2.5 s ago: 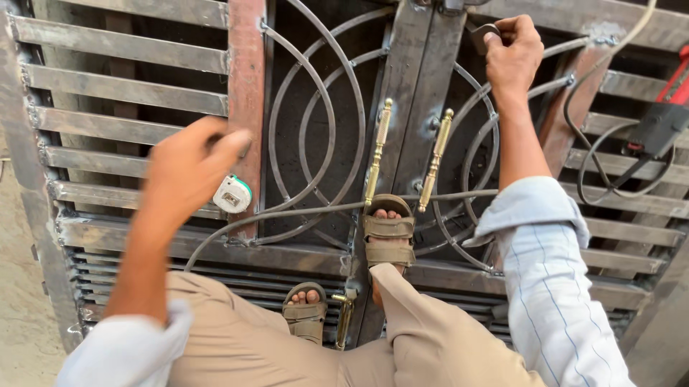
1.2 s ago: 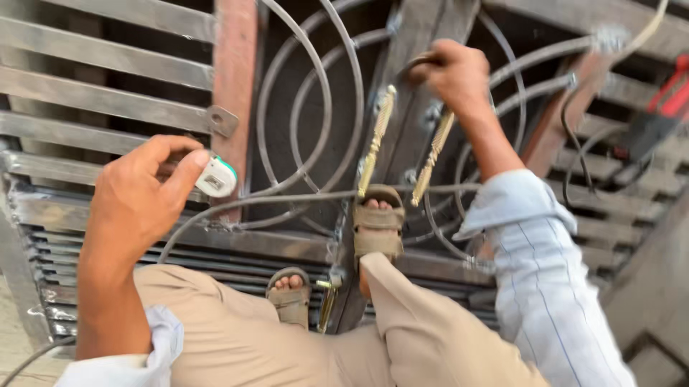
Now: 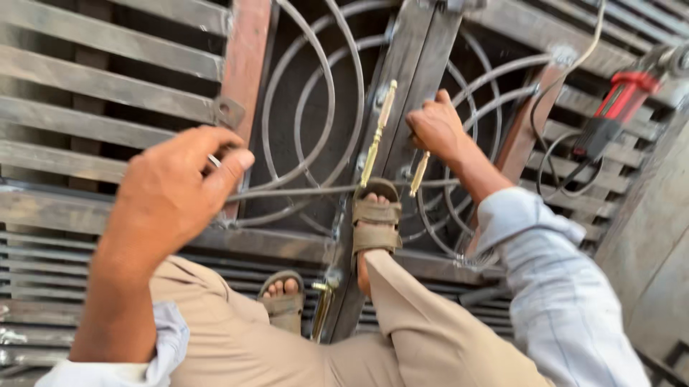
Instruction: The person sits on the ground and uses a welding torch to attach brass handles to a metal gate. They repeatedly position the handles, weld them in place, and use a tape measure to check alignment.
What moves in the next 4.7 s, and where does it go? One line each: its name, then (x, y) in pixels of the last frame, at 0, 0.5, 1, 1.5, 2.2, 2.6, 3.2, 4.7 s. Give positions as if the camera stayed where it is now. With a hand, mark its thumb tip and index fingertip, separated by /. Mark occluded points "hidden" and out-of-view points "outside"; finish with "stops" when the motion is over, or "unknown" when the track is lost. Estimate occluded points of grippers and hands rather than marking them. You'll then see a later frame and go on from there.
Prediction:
small metal plate with hole: (412, 129) (416, 141) (419, 154) (423, 168) hidden hidden hidden hidden
left hand: (250, 153)/(238, 138) (268, 166)/(254, 144) (289, 189)/(278, 176) (346, 186)/(346, 169) (298, 212)/(291, 195) (263, 198)/(258, 164) (256, 196)/(251, 163) (254, 217)/(250, 192)
right hand: (428, 122)/(429, 115) (419, 116)/(420, 106) (409, 129)/(407, 128) (433, 165)/(436, 162) (419, 127)/(416, 122) (412, 101)/(406, 102) (418, 124)/(420, 127) (401, 189)/(402, 196)

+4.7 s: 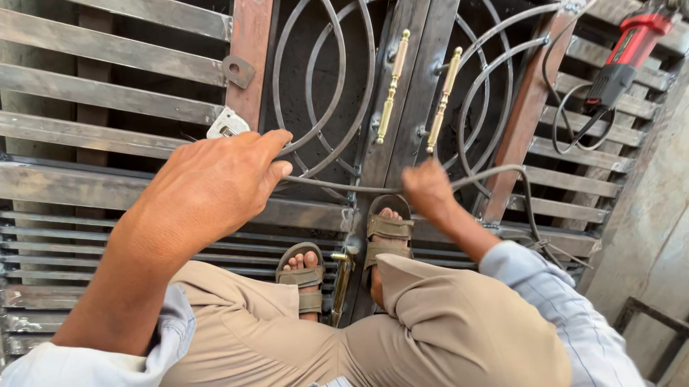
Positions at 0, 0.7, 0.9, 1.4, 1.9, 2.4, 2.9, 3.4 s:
small metal plate with hole: hidden hidden hidden (465, 47) outside outside (432, 33) outside
left hand: (285, 167)/(278, 145) (309, 175)/(298, 161) (315, 169)/(301, 161) (323, 123)/(308, 114) (339, 44)/(330, 31) outside (406, 1)/outside (414, 3)/outside
right hand: (412, 167)/(413, 175) (377, 168)/(372, 168) (408, 125)/(409, 123) (480, 47)/(487, 25) outside outside (448, 15)/(445, 1) outside

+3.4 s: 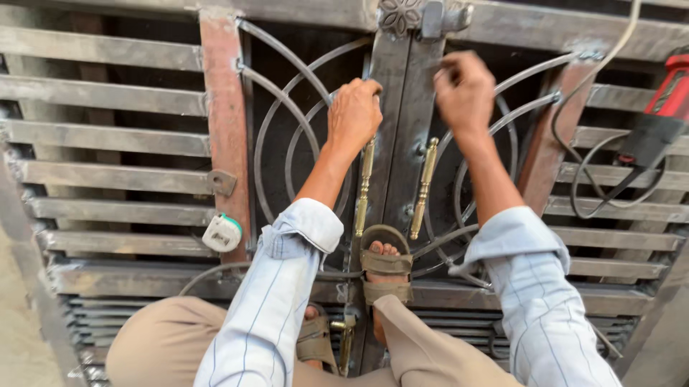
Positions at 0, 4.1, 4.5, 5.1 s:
small metal plate with hole: (451, 73) hidden hidden (452, 127)

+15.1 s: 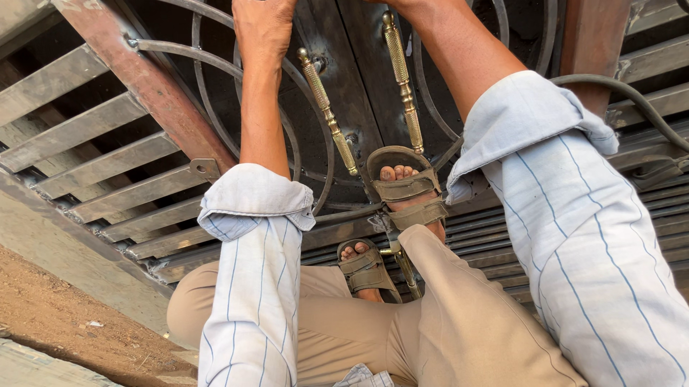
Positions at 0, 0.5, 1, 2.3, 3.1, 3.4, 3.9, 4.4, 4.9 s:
black welding electrode holder with cable: (651, 173) (651, 173) (651, 173) hidden (628, 209) (625, 212) (617, 210) stops

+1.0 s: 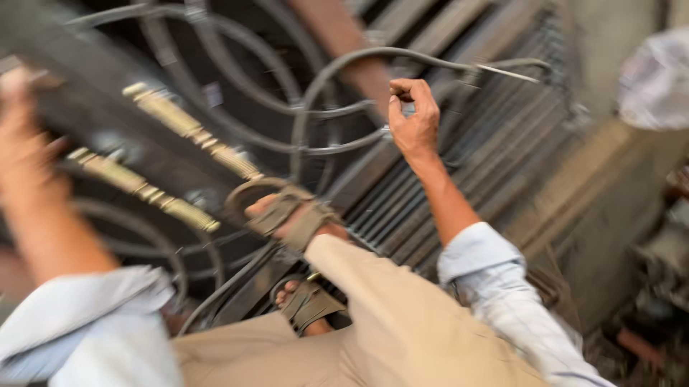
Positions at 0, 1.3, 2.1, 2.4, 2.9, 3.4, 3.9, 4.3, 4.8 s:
small metal plate with hole: (39, 77) (55, 52) (70, 65) (67, 69) (73, 72) (75, 74) (78, 78) (78, 81) (77, 68)
black welding electrode holder with cable: (458, 102) hidden (465, 120) (462, 123) (461, 124) (461, 125) (459, 128) (459, 127) (424, 106)
left hand: (41, 95)/(37, 75) (51, 68)/(10, 86) (59, 72)/(37, 54) (52, 72)/(28, 50) (51, 71)/(49, 57) (48, 71)/(56, 65) (47, 71)/(63, 71) (49, 73)/(65, 74) (54, 66)/(62, 77)
right hand: (399, 102)/(400, 90) (278, 196)/(284, 192) (291, 201)/(293, 193) (287, 200)/(287, 193) (287, 199)/(294, 196) (284, 200)/(297, 200) (281, 200)/(295, 201) (283, 200)/(296, 203) (415, 97)/(400, 100)

